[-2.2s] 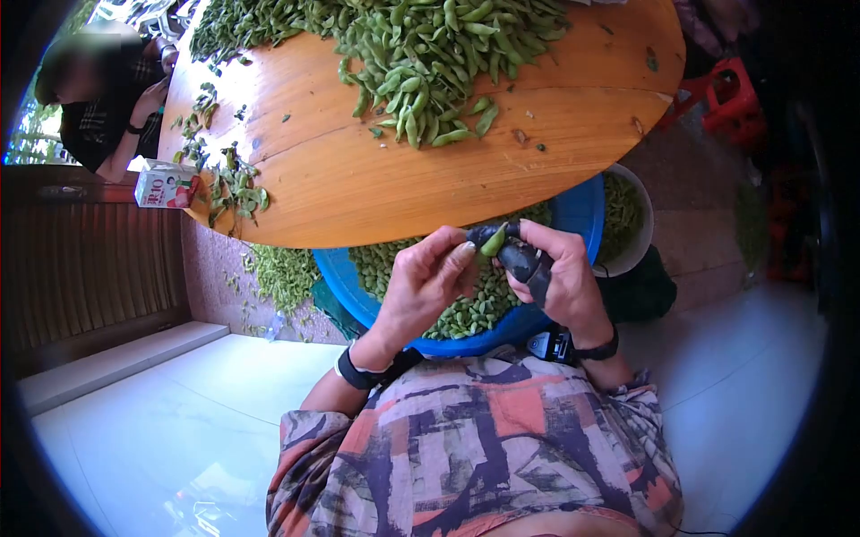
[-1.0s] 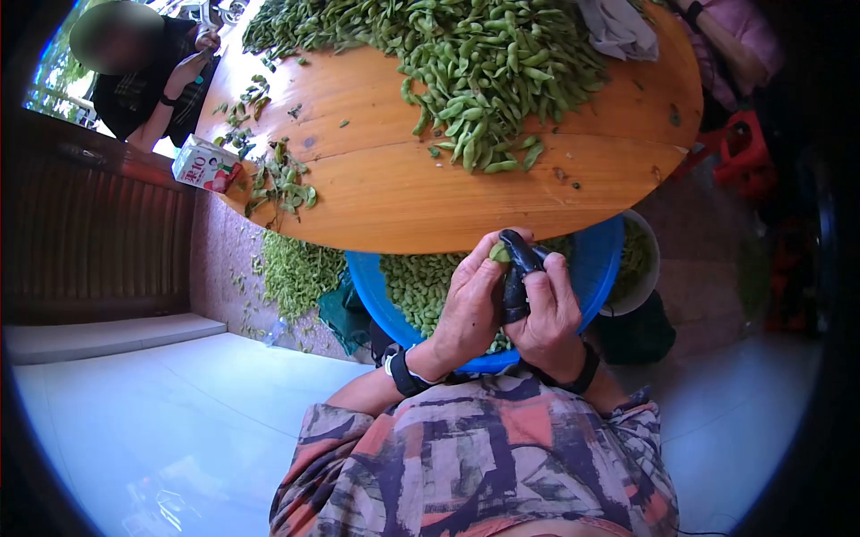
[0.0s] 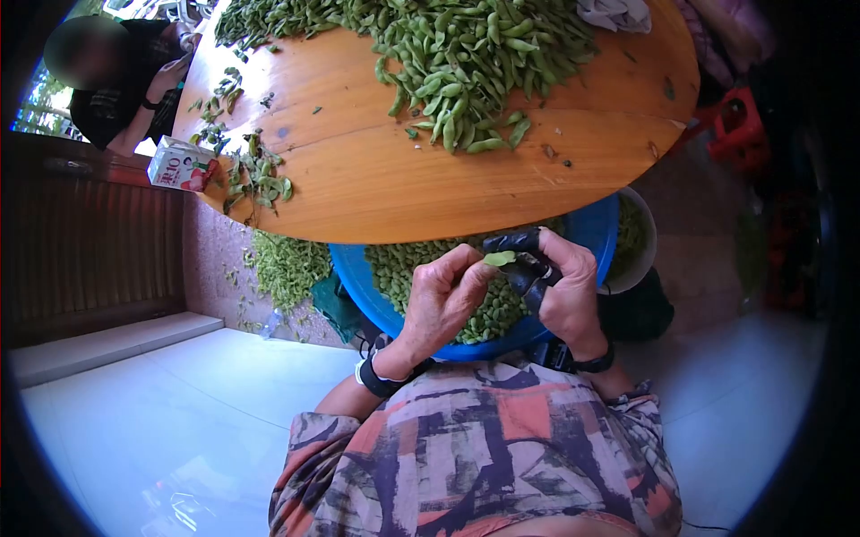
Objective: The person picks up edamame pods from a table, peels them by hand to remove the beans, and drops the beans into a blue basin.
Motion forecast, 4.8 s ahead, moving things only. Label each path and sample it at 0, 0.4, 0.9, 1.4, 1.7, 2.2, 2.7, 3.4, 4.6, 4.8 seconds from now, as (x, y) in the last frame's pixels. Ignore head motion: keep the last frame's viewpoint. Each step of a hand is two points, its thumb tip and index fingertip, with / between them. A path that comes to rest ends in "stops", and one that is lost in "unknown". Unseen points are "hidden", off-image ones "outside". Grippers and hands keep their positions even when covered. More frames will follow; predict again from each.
green edamame pod: (499, 258) (498, 254) (569, 270) hidden hidden hidden hidden hidden hidden hidden
green edamame pod: hidden hidden hidden hidden hidden (500, 243) (517, 259) (503, 279) (502, 254) (506, 248)
left hand: (492, 269)/(484, 279) (480, 267)/(497, 274) (503, 327)/(509, 320) (397, 110)/(389, 110) (357, 94)/(350, 88) (479, 255)/(482, 249) (507, 275)/(494, 263) (502, 294)/(497, 272) (489, 261)/(499, 246) (498, 251)/(507, 235)
right hand: (511, 265)/(507, 245) (517, 263)/(497, 255) (583, 290)/(577, 262) (665, 276)/(667, 250) (658, 274)/(657, 247) (548, 279)/(531, 264) (539, 269)/(521, 269) (518, 300)/(516, 289) (522, 287)/(522, 258) (527, 277)/(528, 252)

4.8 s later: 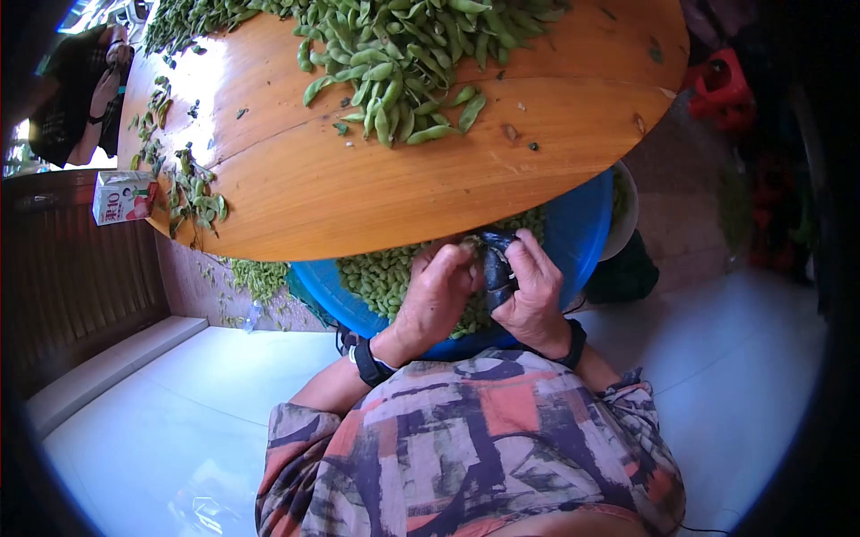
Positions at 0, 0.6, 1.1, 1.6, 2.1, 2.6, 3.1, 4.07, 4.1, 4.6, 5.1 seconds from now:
green edamame pod: (470, 243) (470, 250) (666, 207) hidden hidden hidden hidden hidden hidden hidden hidden
green edamame pod: hidden hidden hidden hidden (372, 118) (418, 180) (418, 215) (420, 258) (423, 258) (446, 263) (438, 284)
left hand: (461, 247)/(470, 227) (460, 257)/(468, 248) (438, 350)/(456, 336) (251, 24)/(257, 11) (353, 141)/(368, 120) (402, 193)/(401, 190) (434, 228)/(431, 202) (421, 266)/(445, 249) (424, 267)/(447, 252) (439, 266)/(453, 264) (448, 289)/(467, 261)
right hand: (496, 272)/(495, 247) (498, 267)/(490, 255) (676, 231)/(663, 217) (649, 248)/(647, 210) (480, 177)/(453, 131) (455, 202)/(436, 167) (452, 237)/(428, 213) (463, 304)/(453, 265) (463, 306)/(454, 264) (481, 274)/(461, 250) (471, 296)/(465, 278)

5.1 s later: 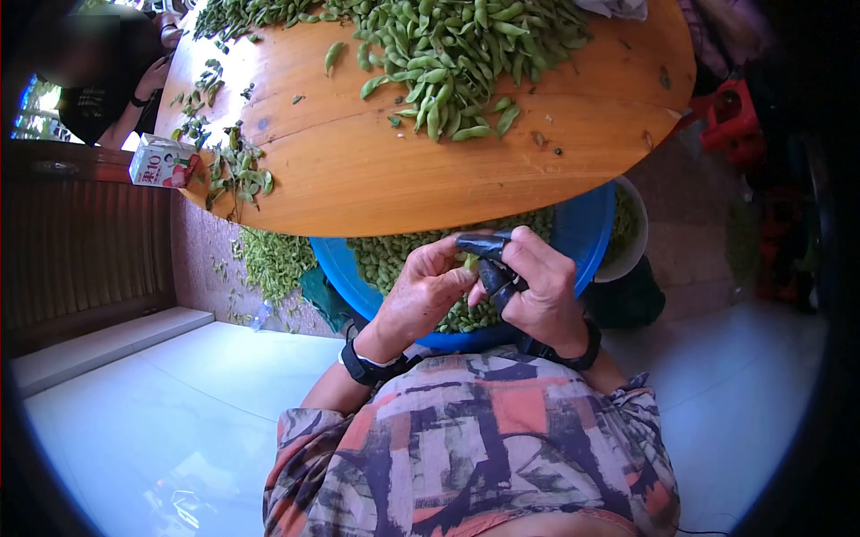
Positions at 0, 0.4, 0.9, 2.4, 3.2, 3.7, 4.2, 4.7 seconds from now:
green edamame pod: (470, 262) (481, 249) (637, 225) hidden hidden hidden hidden hidden
green edamame pod: (333, 56) (333, 56) (333, 56) (489, 228) (489, 239) (489, 245) (538, 241) hidden
left hand: (479, 266)/(496, 243) (480, 258)/(496, 247) (489, 291)/(500, 287) (469, 239)/(458, 217) (481, 237)/(505, 223) (470, 253)/(494, 220) (486, 264)/(497, 216) (534, 268)/(542, 215)
right hand: (498, 276)/(495, 255) (506, 250)/(491, 235) (684, 273)/(661, 214) (524, 236)/(492, 231) (510, 273)/(505, 239) (507, 271)/(509, 250) (544, 260)/(539, 243) (612, 268)/(619, 255)

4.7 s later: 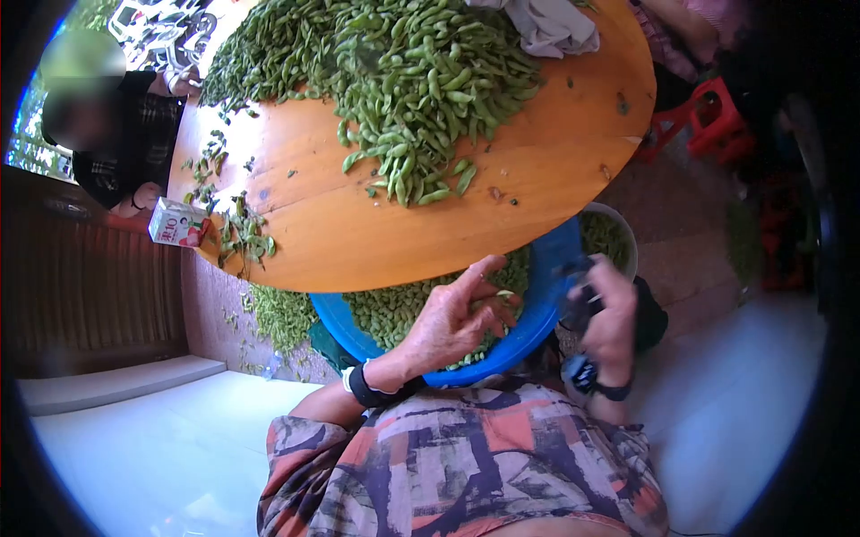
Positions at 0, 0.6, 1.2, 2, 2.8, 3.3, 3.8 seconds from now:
green edamame pod: (433, 196) (451, 211) (470, 227) (460, 247) (456, 249) (457, 264) hidden
left hand: (496, 308)/(502, 260) (433, 211)/(440, 183) (454, 230)/(461, 222) (436, 240)/(436, 241) (434, 247)/(450, 268) (439, 270)/(463, 258) (402, 207)/(392, 192)
right hand: (573, 299)/(578, 286) (641, 252)/(642, 233) (487, 237)/(469, 201) (482, 221)/(459, 234) (469, 269)/(460, 256) (474, 283)/(469, 262) (642, 269)/(640, 244)

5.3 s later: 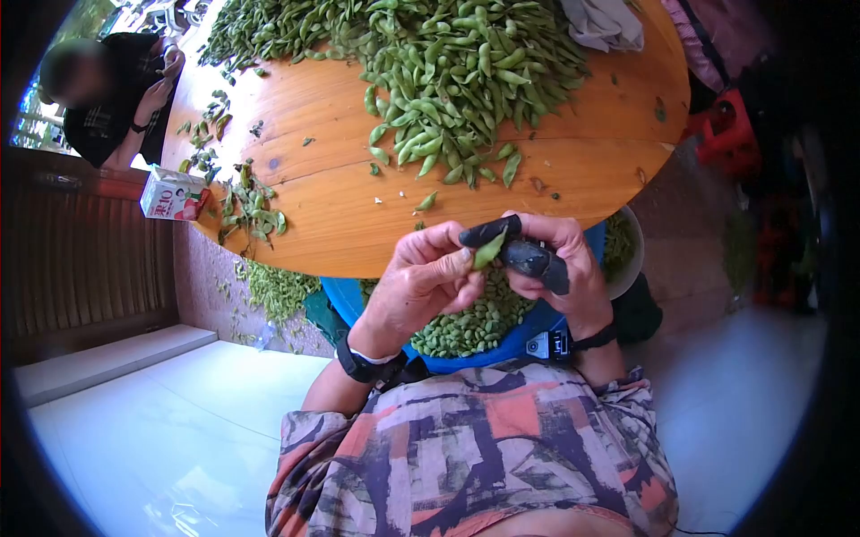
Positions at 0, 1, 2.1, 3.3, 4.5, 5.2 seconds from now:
green edamame pod: (489, 250) (471, 255) hidden hidden hidden hidden
small green edamame pod: (427, 203) (427, 203) (464, 219) hidden hidden hidden
left hand: (468, 252)/(476, 246) (470, 256)/(484, 252) (449, 214)/(444, 208) (474, 292)/(490, 286) (443, 190)/(450, 178) (485, 255)/(482, 244)
right hand: (523, 237)/(493, 237) (502, 291)/(498, 264) (580, 264)/(561, 236) (590, 268)/(586, 231) (673, 266)/(681, 233) (514, 264)/(493, 246)

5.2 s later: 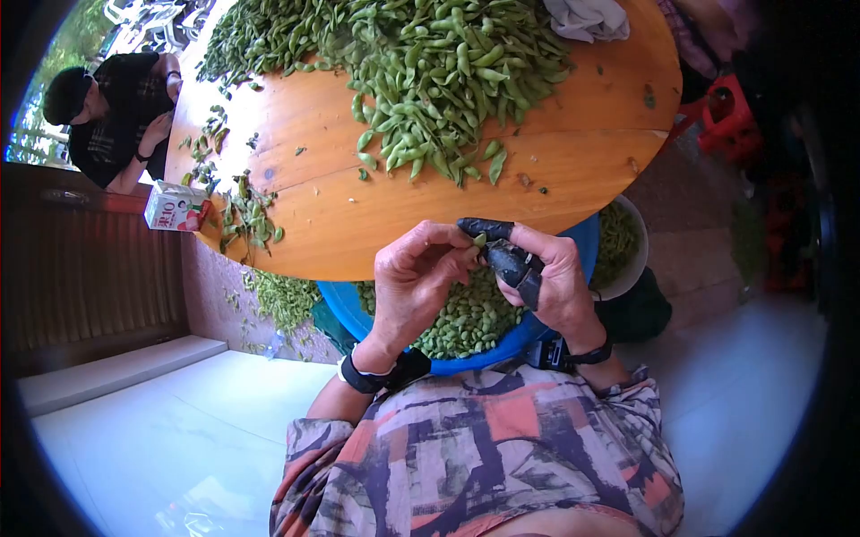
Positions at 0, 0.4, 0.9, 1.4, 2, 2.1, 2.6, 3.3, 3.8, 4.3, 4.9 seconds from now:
small green edamame pod: (480, 240) (479, 260) hidden hidden hidden hidden hidden hidden hidden hidden hidden
green edamame pod: hidden hidden hidden hidden (503, 234) (490, 244) (485, 263) (486, 289) hidden hidden (494, 291)
left hand: (471, 254)/(467, 242) (468, 262)/(448, 240) (464, 272)/(472, 265) (456, 191)/(476, 167) (493, 241)/(488, 246) (479, 247)/(474, 254) (479, 265)/(486, 270) (476, 292)/(480, 294) (484, 289)/(482, 289) (476, 301)/(465, 310) (488, 299)/(489, 306)
right hand: (500, 260)/(479, 244) (502, 269)/(487, 270) (564, 259)/(552, 220) (647, 237)/(638, 225) (534, 247)/(514, 242) (513, 258)/(495, 247) (509, 270)/(483, 255) (511, 300)/(502, 284) (500, 301)/(491, 278) (516, 300)/(507, 282) (514, 310)/(518, 281)

